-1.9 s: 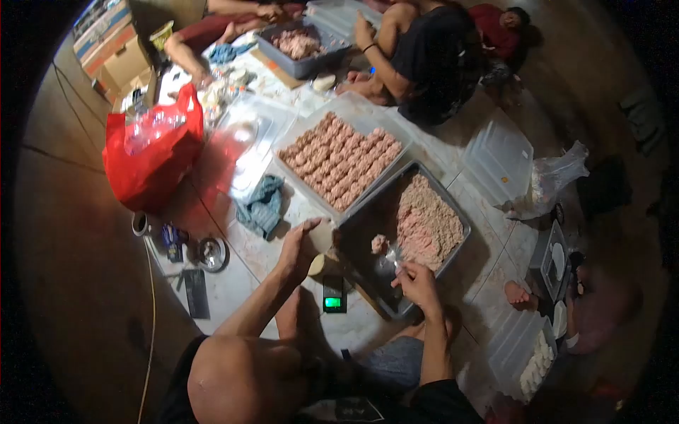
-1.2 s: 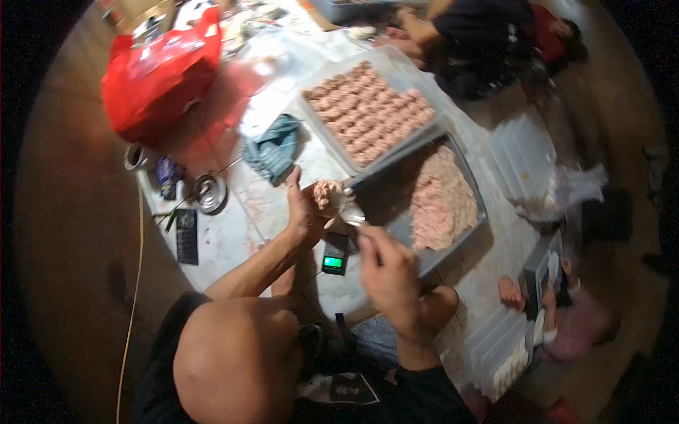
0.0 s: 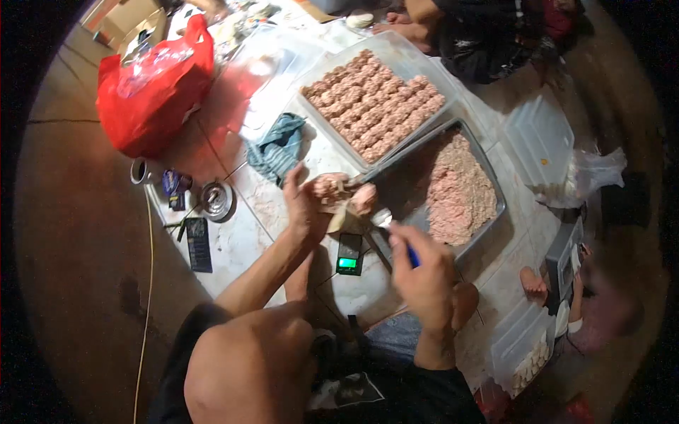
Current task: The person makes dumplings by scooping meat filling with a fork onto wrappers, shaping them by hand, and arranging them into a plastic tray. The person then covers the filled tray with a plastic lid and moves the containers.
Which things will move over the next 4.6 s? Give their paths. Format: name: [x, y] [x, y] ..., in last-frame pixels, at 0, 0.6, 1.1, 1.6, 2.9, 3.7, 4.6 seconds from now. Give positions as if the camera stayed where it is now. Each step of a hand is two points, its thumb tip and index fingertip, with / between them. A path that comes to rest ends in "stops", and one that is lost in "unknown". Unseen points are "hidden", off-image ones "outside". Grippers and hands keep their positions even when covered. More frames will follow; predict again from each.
blue-handled fork: [386, 222] [374, 232] [412, 220] [418, 228] [397, 253] [402, 250] [436, 253]
meat dumpling in round wrapper: [334, 194] [352, 209] [384, 235] [372, 210] [380, 223] [380, 223] [385, 220]
left hand: [298, 163]/[343, 177] [318, 171]/[369, 194] [374, 196]/[398, 203] [391, 229]/[386, 204] [408, 244]/[388, 223] [381, 230]/[379, 217] [379, 227]/[375, 216]
right hand: [400, 236]/[395, 226] [384, 244]/[381, 236] [400, 226]/[407, 233] [419, 248]/[419, 237] [401, 266]/[400, 263] [417, 262]/[420, 259] [445, 259]/[443, 257]

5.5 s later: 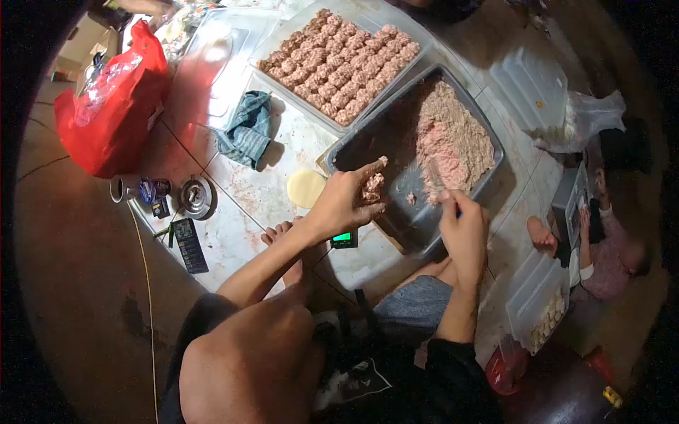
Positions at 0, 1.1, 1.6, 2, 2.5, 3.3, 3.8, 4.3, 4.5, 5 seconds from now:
blue-handled fork: [441, 191] [422, 220] [433, 217] [471, 221] [483, 176] [468, 199] [428, 215] [430, 208] [397, 195] [375, 176]
meat dumpling in round wrapper: [371, 188] [378, 196] [378, 197] [317, 185] [348, 210] [346, 220] stops
meat dumpling in round wrapper: hidden hidden hidden hidden hidden hidden [313, 187] [366, 158] [374, 177] [291, 156]
left hand: [372, 205]/[382, 159] [378, 209]/[380, 192] [390, 218]/[389, 200] [374, 200]/[354, 195] [377, 222]/[363, 218] [334, 235]/[340, 216] [309, 193]/[310, 180] [351, 131]/[369, 143] [349, 137]/[394, 166] [270, 134]/[299, 135]
right hand: [447, 194]/[449, 205] [425, 229]/[431, 227] [432, 235]/[438, 234] [481, 232]/[483, 230] [481, 190]/[480, 179] [466, 222]/[464, 223] [449, 222]/[446, 222] [447, 228]/[444, 209] [411, 208]/[407, 200] [370, 174]/[369, 168]

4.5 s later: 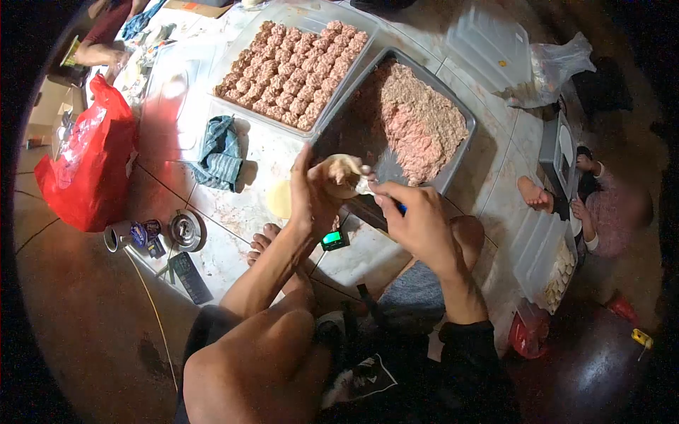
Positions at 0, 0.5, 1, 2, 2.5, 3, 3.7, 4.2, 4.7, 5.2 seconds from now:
blue-handled fork: [367, 187] [348, 172] [368, 182] [397, 166] [411, 168] [369, 207] [414, 189] [366, 213] [359, 209] [355, 213]
meat dumpling in round wrapper: [341, 175] [260, 172] [310, 167] [321, 183] [316, 181] [332, 194] [327, 191] [326, 185] [339, 182] [329, 191]
left hand: [307, 142]/[358, 160] [235, 156]/[264, 150] [267, 149]/[316, 147] [288, 150]/[332, 152] [349, 188]/[332, 170] [357, 204]/[347, 177] [355, 213]/[341, 169] [380, 213]/[353, 176] [340, 196]/[322, 191] [331, 205]/[315, 195]
right hand: [383, 197]/[378, 190] [343, 172]/[340, 166] [377, 196]/[376, 188] [369, 170]/[374, 161] [400, 184]/[394, 177] [377, 215]/[369, 205] [413, 212]/[409, 207] [372, 232]/[367, 231] [370, 219]/[377, 215] [372, 221]/[376, 210]

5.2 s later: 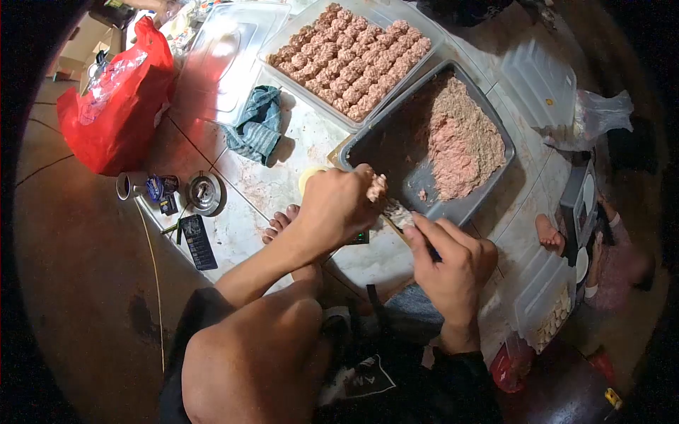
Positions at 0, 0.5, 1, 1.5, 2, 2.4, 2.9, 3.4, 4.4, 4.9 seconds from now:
blue-handled fork: [402, 217] [478, 219] [459, 196] [446, 230] [377, 233] [381, 236] [381, 233] [409, 168] [427, 195] [416, 196]
meat dumpling in round wrapper: [375, 188] [356, 185] [353, 199] [371, 202] [354, 215] [343, 223] [333, 231] [350, 197] [330, 203] [333, 211]
left hand: [373, 203]/[360, 188] [378, 197]/[362, 187] [384, 221]/[382, 198] [404, 222]/[374, 214] [339, 248]/[357, 223] [338, 240]/[355, 211] [350, 237]/[340, 226] [381, 208]/[380, 167] [361, 214]/[365, 178] [355, 226]/[352, 205]
right hand: [417, 229]/[423, 219] [481, 232]/[490, 216] [468, 202]/[469, 199] [457, 238]/[464, 223] [384, 243]/[385, 232] [387, 243]/[388, 236] [390, 243]/[390, 234] [407, 165]/[408, 168] [438, 204]/[436, 197] [427, 207]/[425, 197]

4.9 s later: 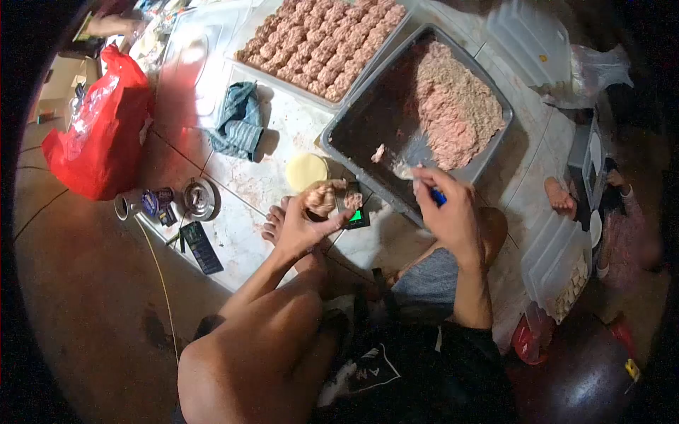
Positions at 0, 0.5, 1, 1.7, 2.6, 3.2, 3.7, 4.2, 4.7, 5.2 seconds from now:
blue-handled fork: [406, 172] [370, 214] [378, 219] [459, 175] [393, 203] [386, 212] [398, 208] [470, 120] [411, 201] [402, 203]
meat dumpling in round wrapper: [320, 199] hidden hidden [321, 200] [351, 187] [343, 185] [343, 190] [330, 193] [362, 186] [357, 179]
left hand: [345, 212]/[339, 190] [335, 236]/[355, 209] [334, 231]/[344, 210] [349, 211]/[343, 189] [358, 210]/[356, 189] [361, 162]/[347, 159] [362, 181]/[342, 175] [371, 205]/[354, 175] [371, 206]/[364, 180] [368, 201]/[364, 182]
right hand: [419, 183]/[416, 172] [379, 224]/[378, 214] [387, 230]/[390, 226] [465, 198]/[467, 185] [402, 218]/[400, 204] [401, 231]/[398, 218] [414, 219]/[414, 205] [478, 128]/[479, 124] [412, 222]/[413, 212] [413, 228]/[407, 206]

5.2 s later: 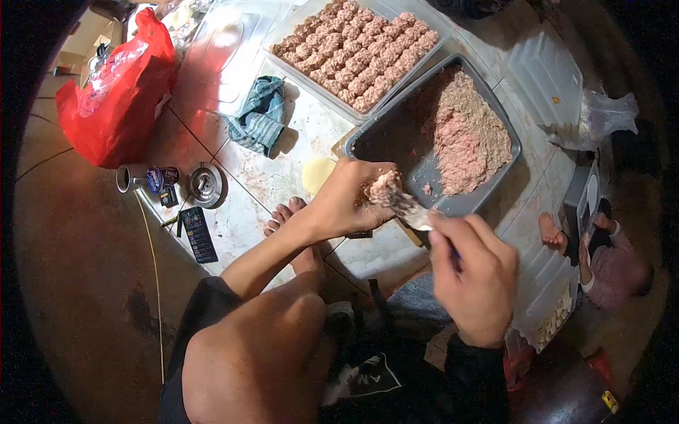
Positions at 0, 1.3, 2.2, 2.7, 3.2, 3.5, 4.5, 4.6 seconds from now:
blue-handled fork: [418, 218] [414, 183] stops
meat dumpling in round wrapper: [361, 210] [361, 210] [354, 216] [394, 2] [372, 9] outside stops
meat dumpling in round wrapper: [383, 190] [274, 178] [240, 186] [301, 147] [340, 110] [331, 100] [362, 5] [360, 9]
left hand: [390, 211]/[389, 193] [328, 176]/[297, 154] [297, 193]/[273, 194] [332, 121]/[305, 133] [358, 115]/[346, 100] [366, 115]/[341, 89] [332, 124]/[330, 120] [348, 154]/[344, 143]
right hand: [435, 240]/[433, 220] [350, 244]/[351, 224] [355, 230]/[349, 219] outside [362, 1]/outside [377, 96]/[352, 50] outside [352, 0]/outside

